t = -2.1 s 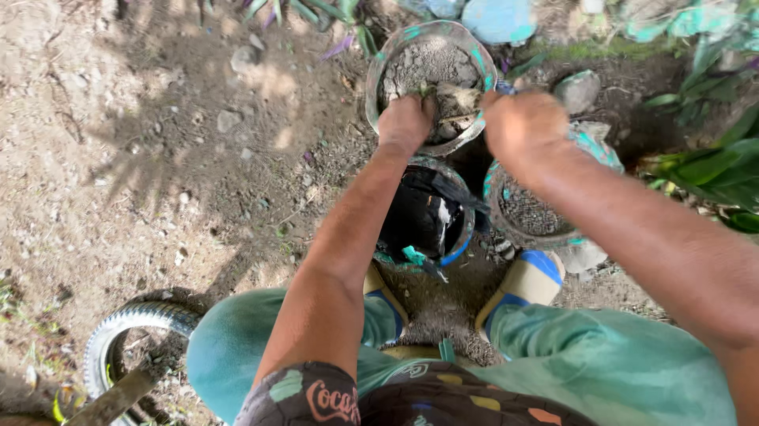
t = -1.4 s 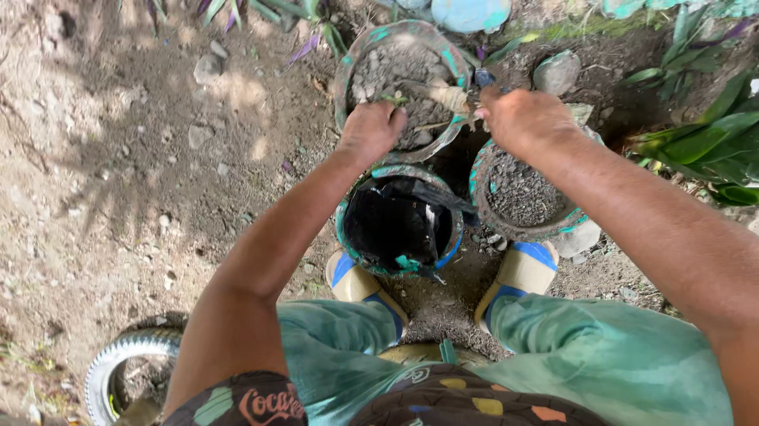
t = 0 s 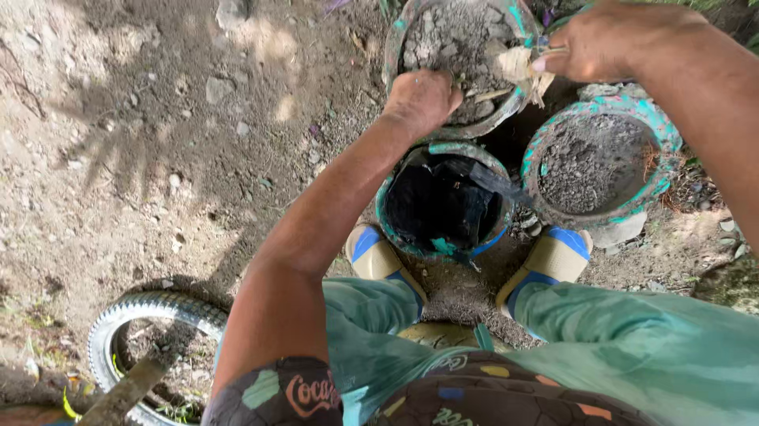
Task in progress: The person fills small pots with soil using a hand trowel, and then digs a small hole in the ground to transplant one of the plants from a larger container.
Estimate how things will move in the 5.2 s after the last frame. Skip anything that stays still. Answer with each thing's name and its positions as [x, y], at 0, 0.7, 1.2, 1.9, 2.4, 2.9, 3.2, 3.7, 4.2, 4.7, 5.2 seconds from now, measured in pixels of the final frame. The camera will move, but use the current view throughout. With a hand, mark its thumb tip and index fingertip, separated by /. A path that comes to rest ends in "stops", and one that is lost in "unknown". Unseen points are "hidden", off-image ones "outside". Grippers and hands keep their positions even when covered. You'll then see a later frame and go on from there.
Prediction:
cloth-wrapped digging knife: [516, 64] [483, 62] [481, 44] [481, 50] [499, 75] [458, 86] [453, 87] [481, 78] [425, 102] [443, 75] [517, 92]
small weed stem with roots: hidden [400, 74] [390, 72] hidden hidden hidden hidden hidden [343, 209] [40, 165] hidden
left hand: [430, 97]/[439, 86] [412, 81]/[401, 88] [396, 79]/[390, 83] [384, 87]/[386, 97] [380, 109]/[370, 95] [407, 108]/[401, 95] [390, 117]/[389, 116] [352, 131]/[344, 130] [324, 209]/[316, 206] [53, 184]/[26, 203] [375, 120]/[339, 82]
right hand: [535, 63]/[550, 51] [517, 80]/[536, 69] [510, 70]/[530, 54] [507, 76]/[525, 60] [534, 78]/[555, 75] [488, 130]/[483, 101] [482, 128]/[480, 98] [491, 149]/[488, 109] [456, 153]/[452, 123] [490, 93]/[488, 70] [666, 108]/[700, 78]

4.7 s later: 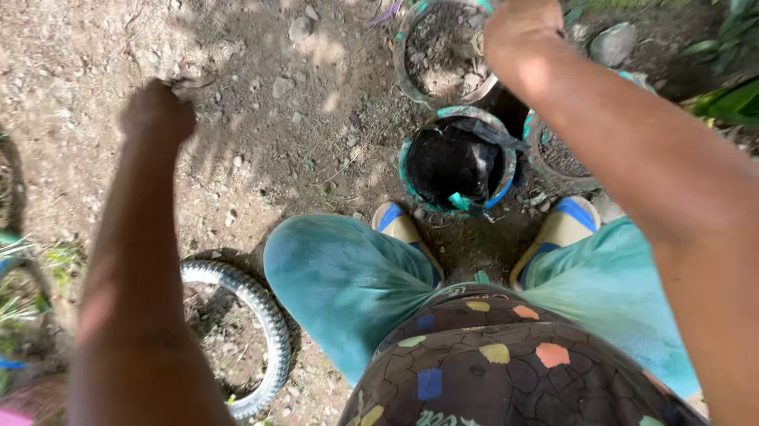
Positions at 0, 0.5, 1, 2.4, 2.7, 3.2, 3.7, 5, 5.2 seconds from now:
cloth-wrapped digging knife: [480, 45] [555, 58] [632, 72] stops
smooth-rimmed gray pot of soil: [448, 52] [448, 52] [448, 52] [350, 88] [336, 103] [340, 91] stops
teal and blue pot with black plastic liner: [458, 161] [458, 161] [458, 161] [458, 161] [467, 154] [474, 156] [466, 46] outside outside
left hand: [192, 97]/[169, 112] [423, 90]/[397, 62] [384, 108]/[390, 96] [329, 119]/[317, 104] [313, 131]/[303, 122] [300, 86]/[271, 42] [359, 67]/[356, 43] [572, 132]/[575, 81] [585, 119]/[606, 79]
right hand: [517, 60]/[516, 45] [667, 66]/[695, 45] [689, 91]/[688, 67] [423, 90]/[428, 58] [509, 144]/[513, 105] [518, 137]/[502, 110] [525, 52]/[519, 35] [681, 149]/[686, 127] [726, 114]/[729, 113]

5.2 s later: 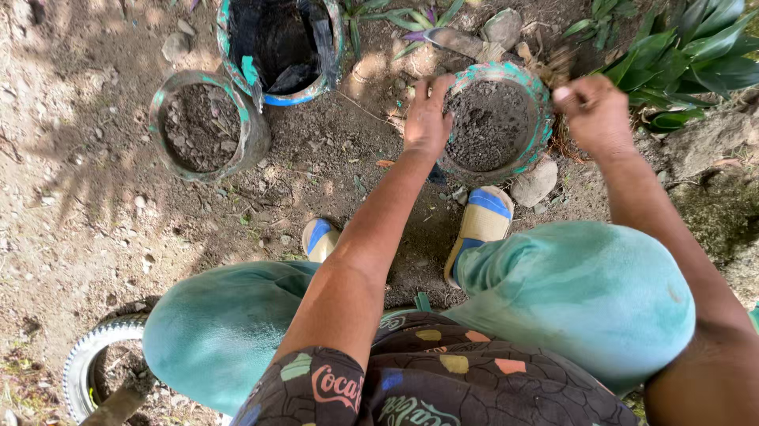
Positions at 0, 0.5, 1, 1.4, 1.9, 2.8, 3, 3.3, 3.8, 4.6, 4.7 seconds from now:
cloth-wrapped digging knife: [486, 51] [486, 51] [486, 51] [486, 67] [476, 168] [508, 169] [503, 176] [479, 157] [475, 157] [448, 151] [466, 151]
teal pot of soil with notched rim: [493, 122] [493, 122] [419, 139] [329, 184] [320, 167] stops
left hand: [447, 116]/[453, 77] [379, 85]/[389, 100] [374, 167]/[349, 135] [301, 183]/[273, 162] [396, 111]/[406, 72] [428, 141]/[438, 103] [435, 187]/[433, 162] [410, 153]/[404, 107] [404, 154]/[386, 120] [403, 151]/[392, 131] [403, 155]/[395, 138]
right hand: [555, 98]/[557, 97] [527, 83]/[570, 32] [465, 136]/[465, 93] [539, 97]/[535, 54] [517, 170]/[516, 167] [527, 177]/[528, 189] [521, 181]/[529, 196] [495, 168]/[507, 171] [495, 139]/[501, 153] [468, 168]/[468, 174] [487, 160]/[497, 181]

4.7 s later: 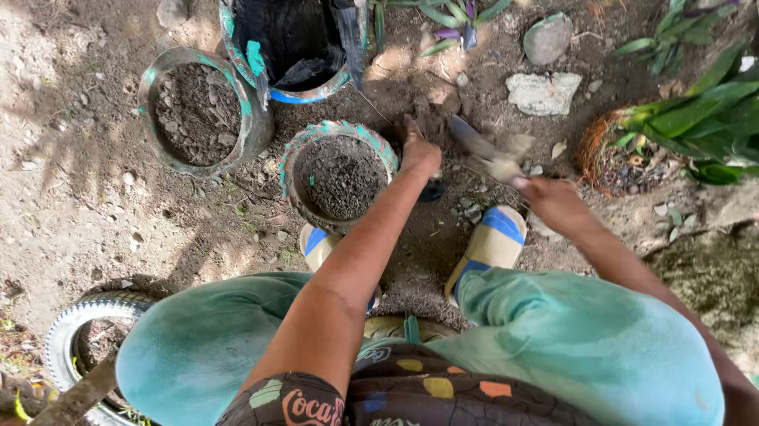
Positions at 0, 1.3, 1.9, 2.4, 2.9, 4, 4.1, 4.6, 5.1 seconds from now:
cloth-wrapped digging knife: [498, 163] [515, 154] [495, 162] [453, 152] [466, 172] [524, 174] [532, 192] [507, 185] [512, 156]
left hand: [429, 159]/[422, 138] [402, 134]/[376, 155] [319, 140]/[314, 164] [369, 141]/[355, 133] [406, 119]/[422, 70] [453, 126]/[496, 95] [443, 130]/[471, 107] [455, 228]/[468, 224] [448, 124]/[464, 79]
right hand: [520, 183]/[526, 204] [544, 171]/[549, 183] [520, 175]/[531, 162] [474, 167]/[478, 169] [492, 191]/[492, 195] [524, 196]/[526, 206] [536, 219]/[540, 224] [522, 204]/[517, 222] [522, 180]/[530, 187]

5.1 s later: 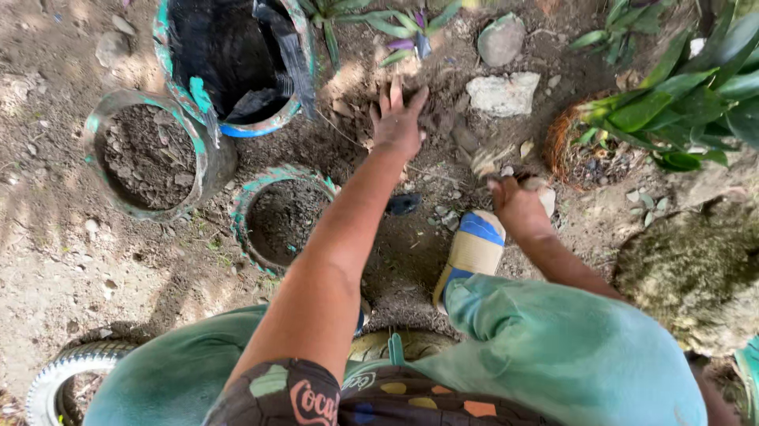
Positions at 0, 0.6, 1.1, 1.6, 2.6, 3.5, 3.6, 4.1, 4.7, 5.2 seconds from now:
cloth-wrapped digging knife: [482, 162] [495, 197] [520, 212] [474, 190] [456, 144] [486, 173] [478, 178] [477, 183] [510, 196] [498, 196]
flat white stone: [503, 95] [503, 95] [503, 95] [503, 95] [503, 95] [503, 95] [503, 95] [503, 95] [503, 95] [521, 100]
long thin dry root strand: [415, 169] [415, 169] [394, 189] [390, 289] [397, 258] stops
left hand: [414, 136]/[426, 89] [386, 185]/[405, 133] [377, 186]/[395, 162] [440, 278]/[447, 268] [372, 171]/[382, 118] [386, 179]/[386, 124] [395, 187]/[382, 128] [430, 187]/[418, 134] [492, 116]/[487, 65] [490, 117]/[488, 112]
right hand: [495, 184]/[505, 189] [507, 215]/[517, 215] [545, 234]/[550, 238] [505, 214]/[519, 212] [466, 163]/[481, 170] [502, 192]/[513, 193] [492, 199]/[502, 203] [491, 210]/[500, 207] [518, 223]/[518, 229] [507, 219]/[503, 233]

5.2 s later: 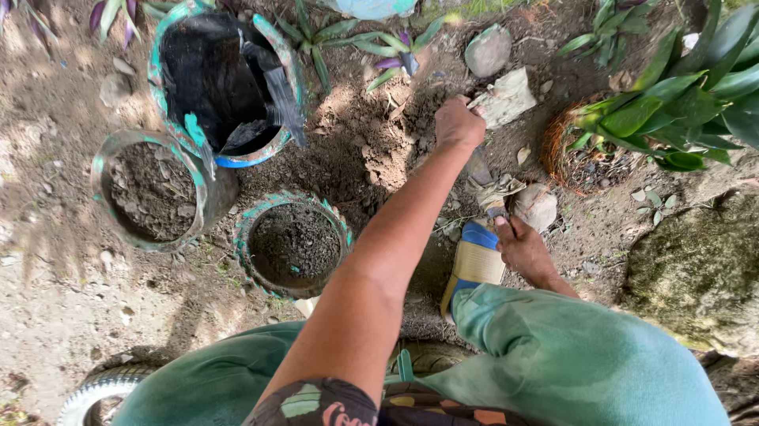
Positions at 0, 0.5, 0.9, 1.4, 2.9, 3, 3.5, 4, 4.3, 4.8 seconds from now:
cloth-wrapped digging knife: [490, 196] [491, 184] [489, 221] [484, 223] [431, 207] [421, 209] [438, 187] [511, 188] [442, 145] [480, 153]
flat white stone: [504, 98] [632, 55] hidden hidden hidden hidden hidden hidden hidden hidden
left hand: [476, 116]/[474, 110] [429, 72]/[433, 36] [400, 163]/[431, 135] [416, 193]/[430, 146] [367, 191]/[359, 147] [366, 196]/[353, 148] [371, 185]/[360, 144] [382, 164]/[363, 124] [382, 158]/[366, 108] [396, 137]/[408, 79]
right hand: [500, 219]/[498, 233] [498, 203]/[499, 212] [506, 246]/[512, 247] [498, 248]/[498, 243] [445, 218]/[455, 232] [439, 220]/[438, 234] [456, 196]/[463, 198] [549, 209]/[549, 209] [462, 193]/[451, 166] [503, 173]/[506, 160]

